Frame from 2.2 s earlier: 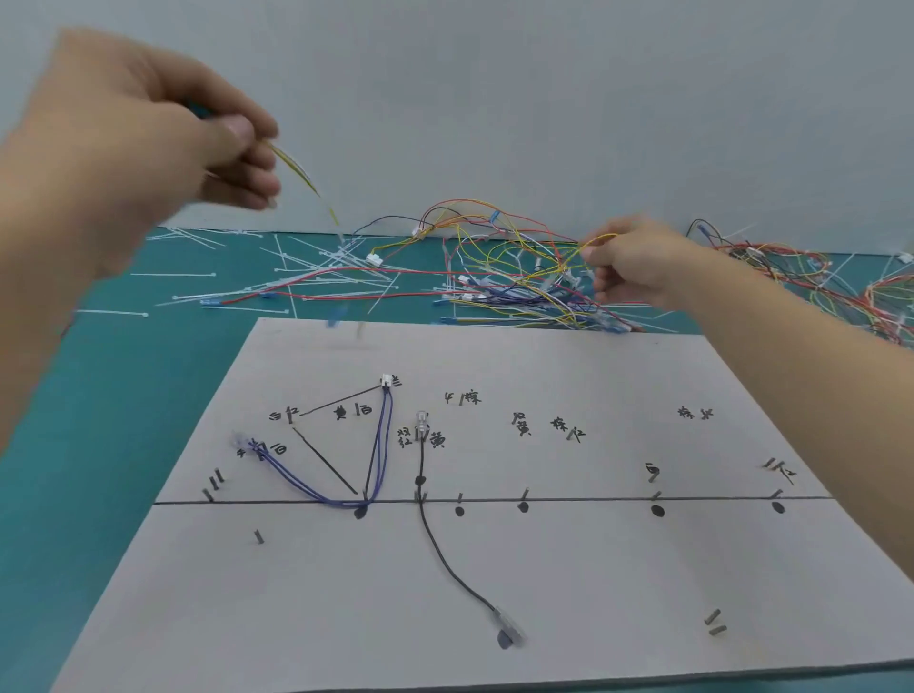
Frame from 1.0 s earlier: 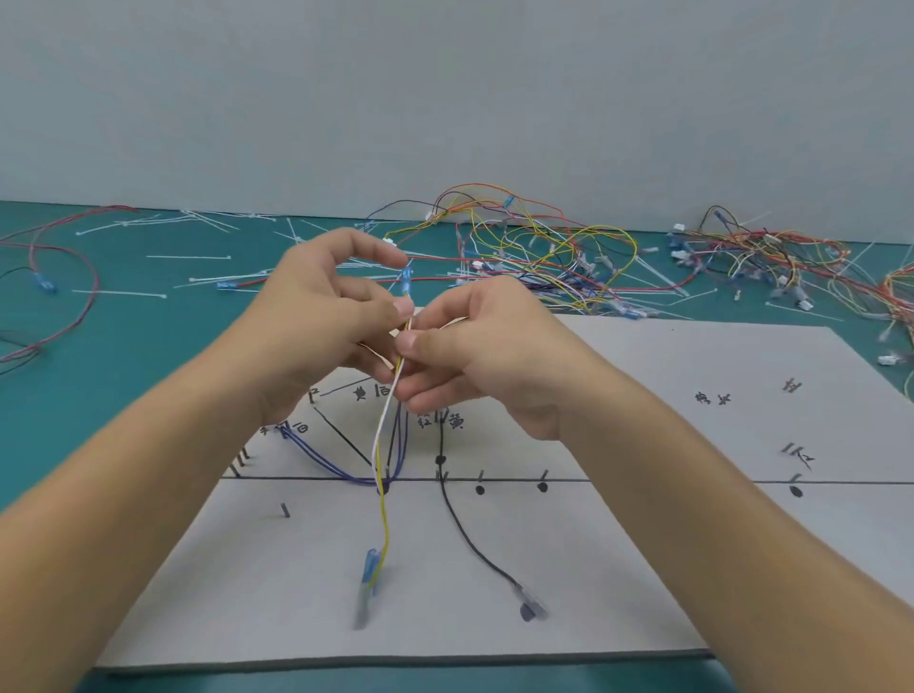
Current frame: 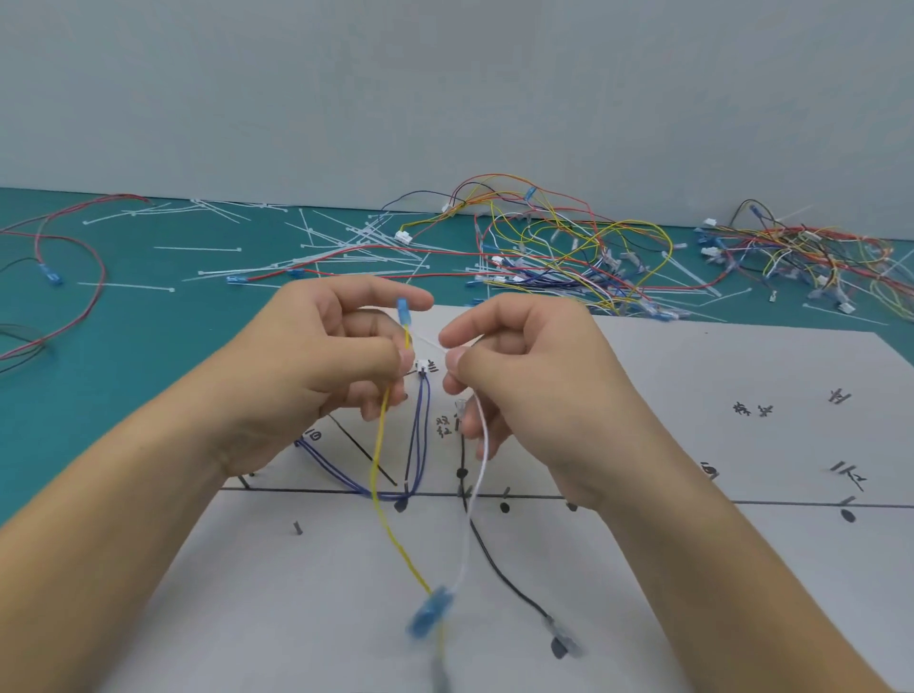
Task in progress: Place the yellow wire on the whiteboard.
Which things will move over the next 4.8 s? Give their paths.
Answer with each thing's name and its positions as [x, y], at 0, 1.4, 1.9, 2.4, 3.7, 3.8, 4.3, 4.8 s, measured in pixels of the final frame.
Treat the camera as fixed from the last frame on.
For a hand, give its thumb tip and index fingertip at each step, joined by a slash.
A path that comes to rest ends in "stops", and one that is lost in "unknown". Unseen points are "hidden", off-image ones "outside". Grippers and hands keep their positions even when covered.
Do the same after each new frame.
yellow and white wire with blue connectors: [380, 436] [414, 415] [404, 432] [361, 479] [378, 501] [382, 501] [392, 500] [394, 516]
left hand: [407, 366]/[430, 310] [359, 381]/[366, 403] [371, 402]/[373, 429] [367, 429]/[366, 457] [378, 453]/[386, 474] [374, 455]/[393, 480] [383, 457]/[390, 476] [380, 484]/[397, 506]
right hand: [465, 364]/[448, 353] [444, 441]/[422, 420] [427, 463]/[409, 438] [392, 491]/[401, 484] [412, 514]/[405, 513] [410, 515]/[415, 496] [453, 478]/[418, 479] [439, 504]/[414, 474]

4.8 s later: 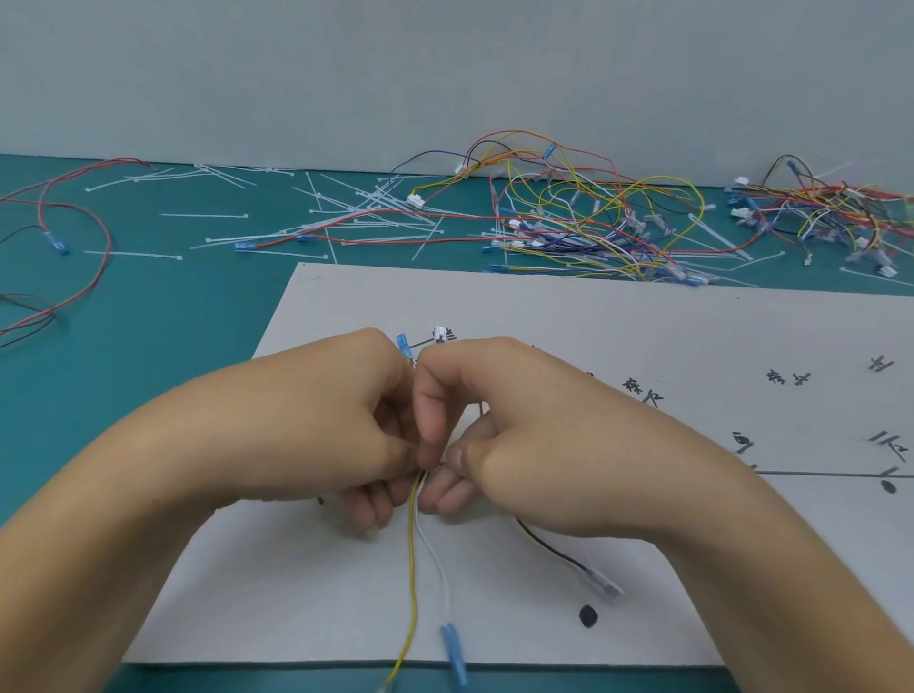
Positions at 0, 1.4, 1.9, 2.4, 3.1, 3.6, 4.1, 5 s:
yellow and white wire with blue connectors: [417, 486] [414, 479] [404, 469] [404, 469] [404, 463] [403, 465] hidden hidden
left hand: [400, 453]/[419, 476] [415, 467]/[427, 474] [317, 491]/[317, 451] [309, 383]/[309, 360] [304, 403]/[306, 388] [319, 400]/[308, 371] unknown
right hand: [463, 474]/[437, 444] [418, 449]/[420, 445] [420, 448]/[428, 455] [424, 446]/[433, 457] stops

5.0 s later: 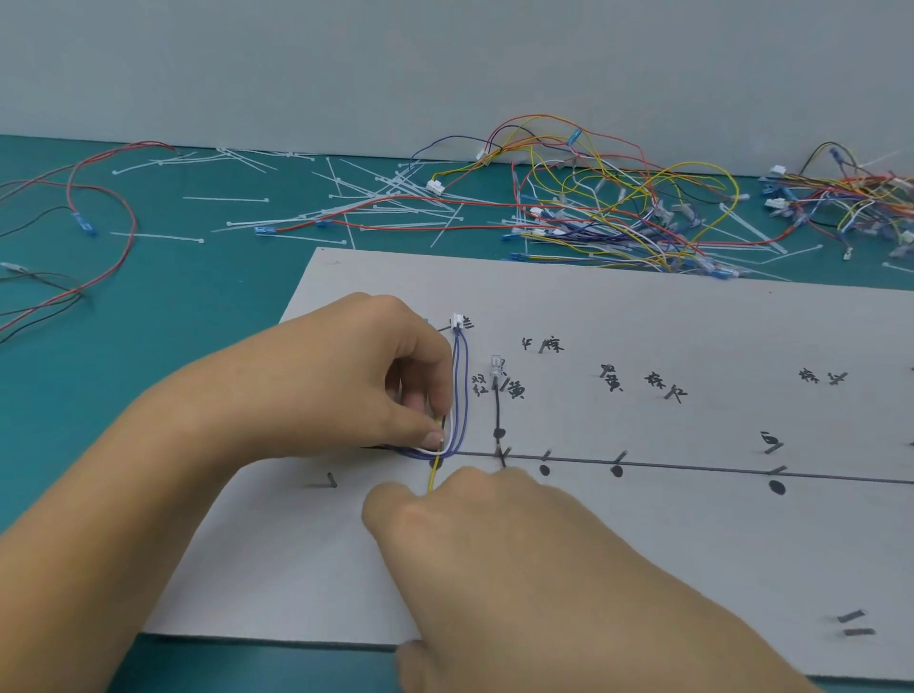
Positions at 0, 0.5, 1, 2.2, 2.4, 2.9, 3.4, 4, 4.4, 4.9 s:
yellow and white wire with blue connectors: hidden hidden hidden [503, 446] [504, 445] [499, 449] [504, 452] [497, 458] [496, 460] [480, 473]

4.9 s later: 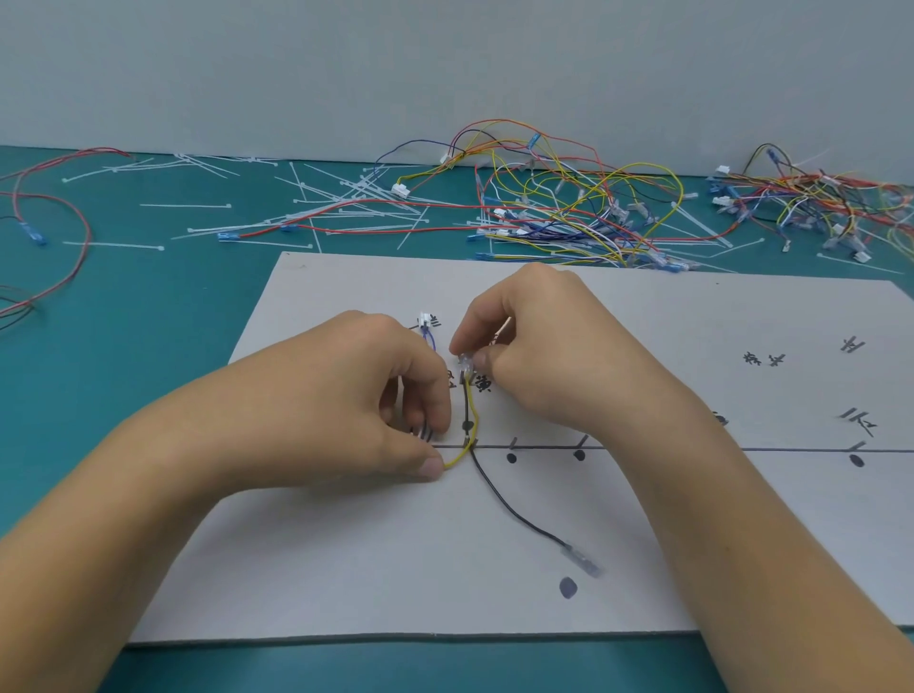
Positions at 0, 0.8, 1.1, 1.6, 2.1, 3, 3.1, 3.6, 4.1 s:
yellow and white wire with blue connectors: [450, 464] [413, 455] [411, 452] [379, 449] [383, 456] [461, 462] [463, 462] [466, 452] [466, 455]
left hand: [452, 469]/[448, 430] [375, 348]/[382, 350] [381, 349]/[387, 350] [393, 365]/[397, 364] [363, 444]/[425, 425] [464, 459]/[448, 443] [464, 460]/[447, 449] [461, 455]/[447, 447] [461, 455]/[443, 440]
right hand: [488, 355]/[454, 354] [493, 343]/[458, 335] [447, 407]/[448, 332] [476, 422]/[483, 375] [531, 509]/[517, 447] [542, 381]/[530, 387] [536, 381]/[526, 390] [510, 350]/[499, 359] [472, 351]/[457, 341]

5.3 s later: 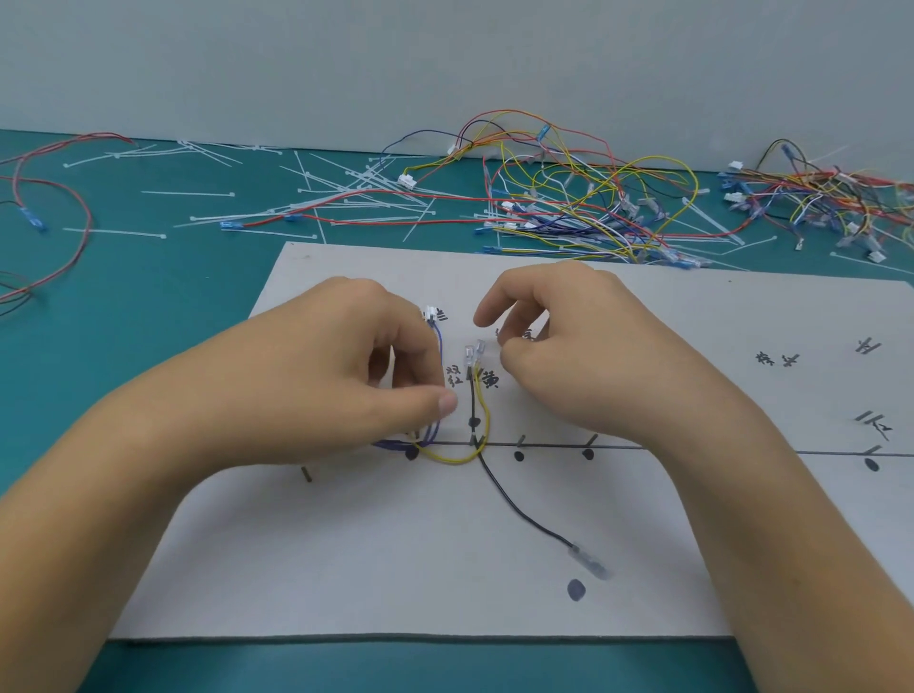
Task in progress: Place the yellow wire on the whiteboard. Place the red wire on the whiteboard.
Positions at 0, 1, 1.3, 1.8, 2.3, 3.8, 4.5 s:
yellow and white wire with blue connectors: [431, 456] [431, 456] [431, 456] [415, 433] [419, 429] [417, 443] [417, 443]
red wire with blue connector: [417, 220] [417, 220] [417, 220] [417, 220] [417, 220] [467, 56] [484, 225]
left hand: [457, 396]/[437, 407] [363, 291]/[351, 328] [342, 277]/[345, 312] [396, 335]/[379, 362] [391, 317]/[386, 338] [344, 15]/[377, 37] [328, 281]/[355, 294]
right hand: [518, 342]/[475, 328] [515, 320]/[491, 318] [516, 333]/[496, 349] [458, 390]/[473, 405] [448, 394]/[501, 406] [401, 379]/[397, 369] [625, 112]/[614, 107]

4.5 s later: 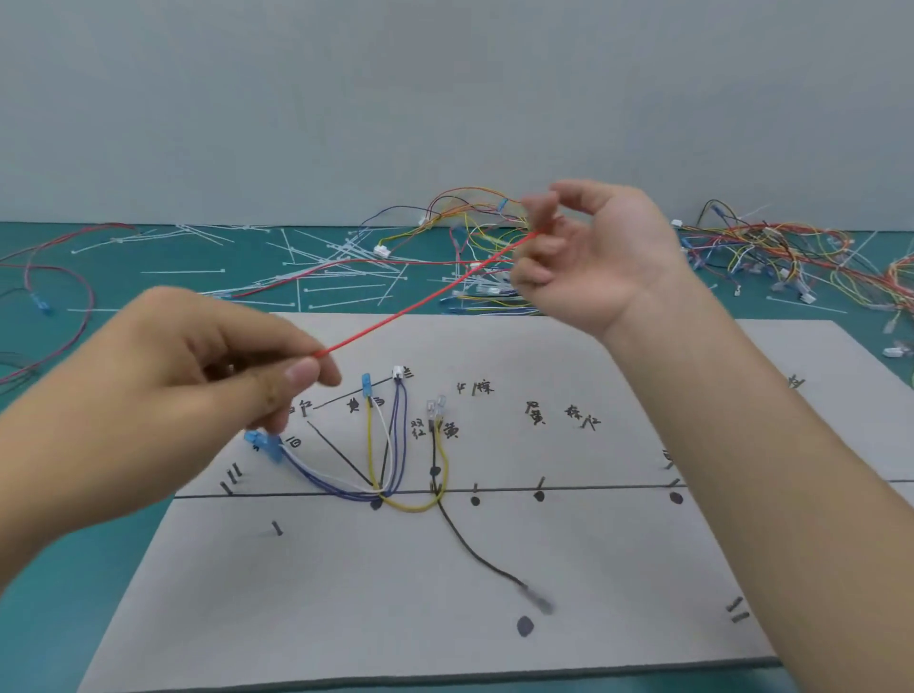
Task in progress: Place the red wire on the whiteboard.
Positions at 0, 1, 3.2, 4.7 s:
red wire with blue connector: [431, 299] [493, 391] [455, 506] [506, 480]
left hand: [290, 358]/[319, 364] [184, 338]/[212, 353] [469, 560]/[450, 489] [217, 445]/[222, 465]
right hand: [547, 200]/[535, 198] [637, 225]/[645, 272] [506, 592]/[497, 548] unknown

